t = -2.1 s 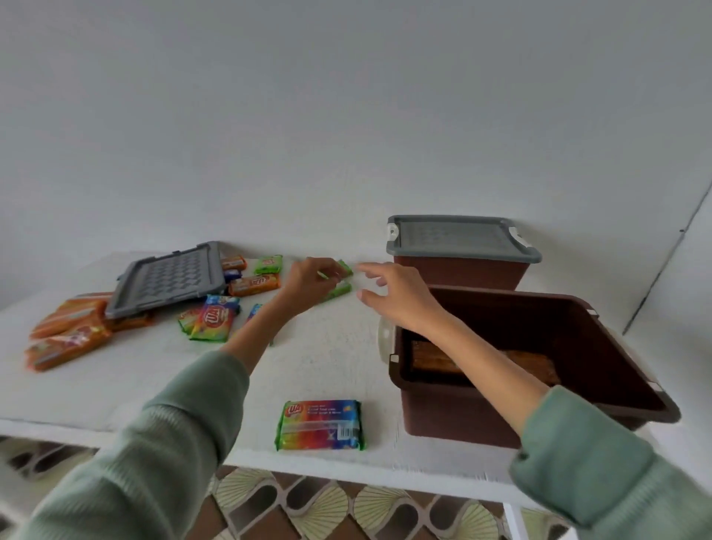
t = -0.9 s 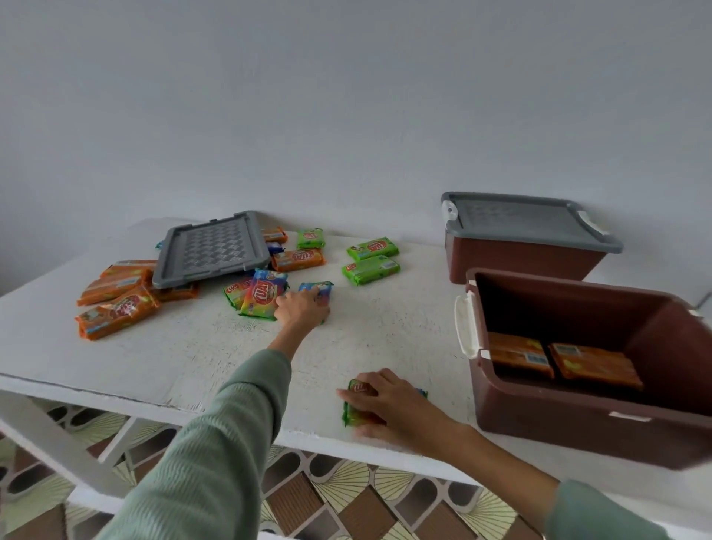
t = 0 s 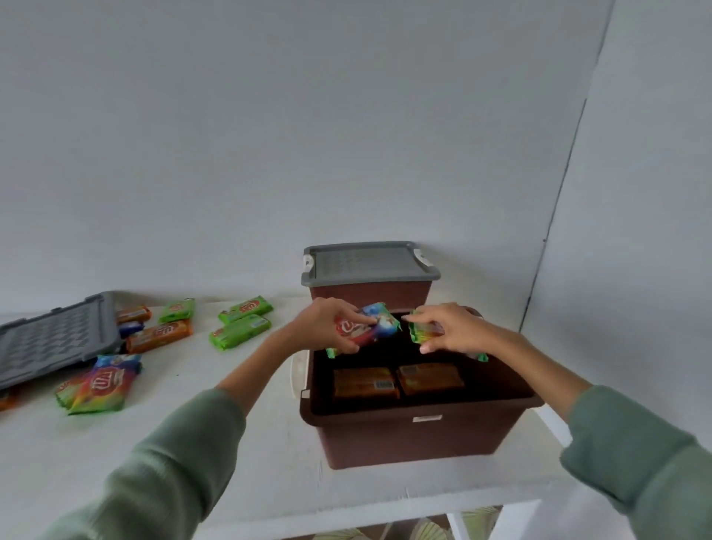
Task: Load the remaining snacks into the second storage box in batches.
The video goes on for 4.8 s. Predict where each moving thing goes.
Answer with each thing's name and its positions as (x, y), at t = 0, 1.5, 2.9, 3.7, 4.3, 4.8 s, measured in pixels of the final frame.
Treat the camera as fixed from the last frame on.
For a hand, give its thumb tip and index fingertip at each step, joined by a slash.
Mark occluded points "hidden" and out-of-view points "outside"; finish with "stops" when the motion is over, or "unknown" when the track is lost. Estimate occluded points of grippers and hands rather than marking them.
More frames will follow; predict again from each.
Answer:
rainbow snack packet: (445, 337) (430, 371) (430, 371) (430, 371) hidden hidden
rainbow snack packet: (364, 330) (366, 376) (366, 376) (366, 376) hidden hidden
rainbow snack packet: (106, 383) (106, 383) (152, 370) (253, 273) (377, 357) (376, 369)
green snack packet: (239, 331) (239, 331) (251, 333) (318, 274) (434, 358) (424, 366)
left hand: (358, 347)/(374, 317) (350, 314)/(356, 308) (178, 377)/(172, 350) (261, 288)/(263, 262) (388, 372)/(396, 347) (372, 381)/(390, 350)
right hand: (420, 350)/(402, 314) (375, 324)/(365, 306) (223, 348)/(242, 324) (307, 283)/(306, 239) (445, 382)/(408, 337) (426, 365)/(398, 353)

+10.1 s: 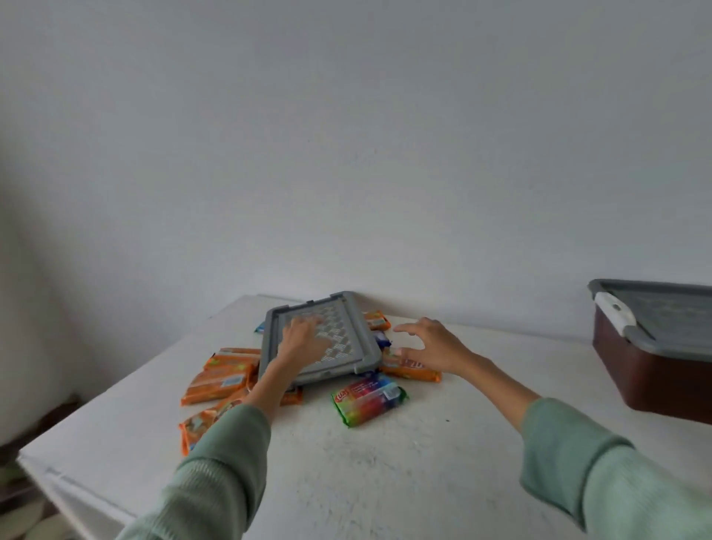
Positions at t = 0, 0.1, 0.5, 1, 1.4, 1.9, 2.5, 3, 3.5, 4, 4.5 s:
gray plastic box lid: (319, 338) (319, 338) (312, 337) (391, 282) (464, 306) (490, 302) (486, 308) stops
orange snack packet: hidden hidden hidden hidden (326, 308) (326, 308) (326, 308) (326, 308) (319, 310) (321, 311) (321, 284)
orange snack packet: (376, 322) (376, 322) (376, 322) (376, 322) (376, 322) (376, 322) (376, 322) (376, 322) (352, 323) (356, 321) (360, 296)
left hand: (327, 339)/(323, 318) (304, 348)/(293, 328) (291, 350)/(271, 344) (347, 283)/(294, 271) (425, 292)/(389, 244) (445, 310)/(432, 255) (439, 316)/(421, 277) (335, 301)/(331, 282) (334, 321)/(328, 305) (327, 324)/(325, 303) (324, 299)/(323, 277)
right hand: (394, 349)/(391, 325) (368, 356)/(373, 328) (358, 344)/(362, 320) (474, 270)/(461, 243) (542, 267)/(506, 242) (551, 289)/(563, 258) (526, 321)/(535, 309) (400, 293)/(402, 273) (351, 327)/(350, 313) (353, 329)/(352, 309) (356, 309)/(356, 285)

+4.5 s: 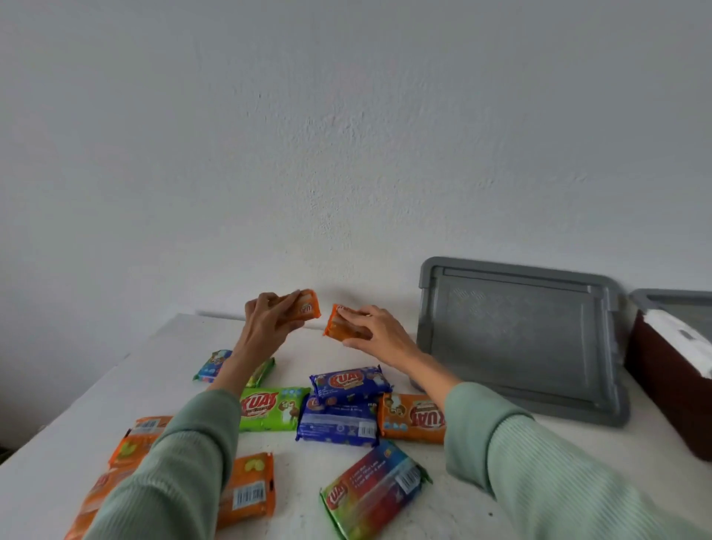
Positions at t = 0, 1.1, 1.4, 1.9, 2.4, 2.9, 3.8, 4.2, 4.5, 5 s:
rainbow snack packet: (374, 490) (374, 490) (374, 490) (374, 490) (374, 490) (374, 490) (382, 493) (509, 431) outside outside
orange snack packet: (293, 308) outside outside outside outside stops
orange snack packet: (350, 325) outside outside outside stops
orange snack packet: (417, 418) (417, 418) (417, 418) (417, 418) (417, 418) (417, 418) (423, 434) (593, 402) outside outside
left hand: (296, 325)/(293, 292) outside outside outside outside (387, 472)/(377, 427) (406, 511)/(378, 439) (531, 447)/(499, 373) outside outside
right hand: (343, 340)/(340, 304) outside outside outside outside (457, 442)/(439, 389) (416, 460)/(407, 407) (568, 417)/(534, 335) outside outside

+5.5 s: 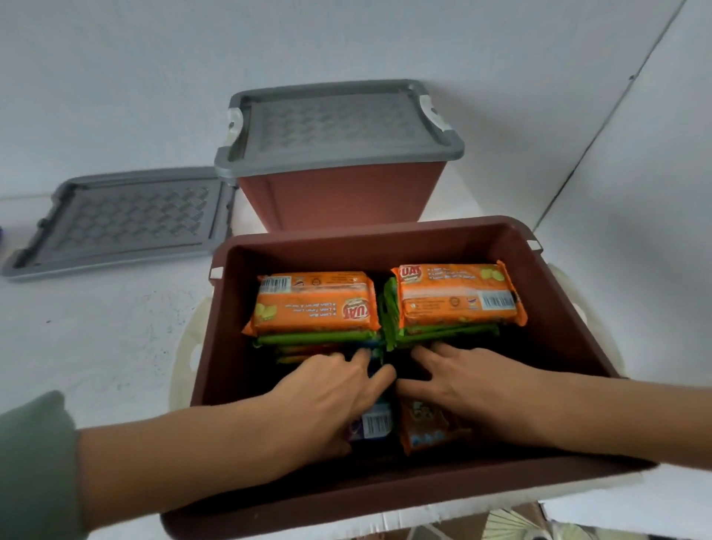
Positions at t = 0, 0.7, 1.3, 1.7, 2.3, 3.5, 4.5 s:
rainbow snack packet: (356, 421) (283, 431) hidden hidden hidden hidden hidden
orange snack packet: (443, 421) (392, 407) hidden hidden hidden hidden hidden
green snack packet: outside outside outside outside outside (362, 404) (355, 421)
blue snack packet: outside outside outside outside outside (446, 407) (442, 413)
left hand: (353, 433)/(391, 363) (296, 293)/(291, 273) outside outside outside (377, 424)/(388, 344) (340, 454)/(387, 360)
right hand: (444, 402)/(376, 370) (288, 317)/(264, 284) outside outside outside (443, 426)/(374, 356) (453, 435)/(375, 366)

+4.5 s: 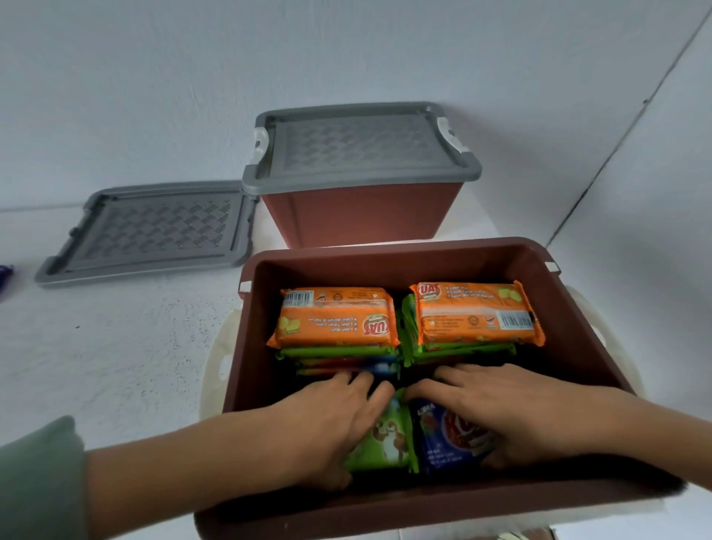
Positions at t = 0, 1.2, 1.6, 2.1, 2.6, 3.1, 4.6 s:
green snack packet: (370, 436) hidden hidden hidden hidden (328, 436) hidden
blue snack packet: outside outside outside outside (82, 190) (456, 323) hidden
orange snack packet: outside outside outside outside outside (328, 333) hidden
left hand: (356, 469)/(403, 376) outside outside outside outside (381, 369)/(398, 284) (134, 229)/(154, 214)
right hand: (468, 455)/(392, 383) outside outside outside (14, 212)/outside (421, 370)/(370, 281) (119, 273)/(73, 216)

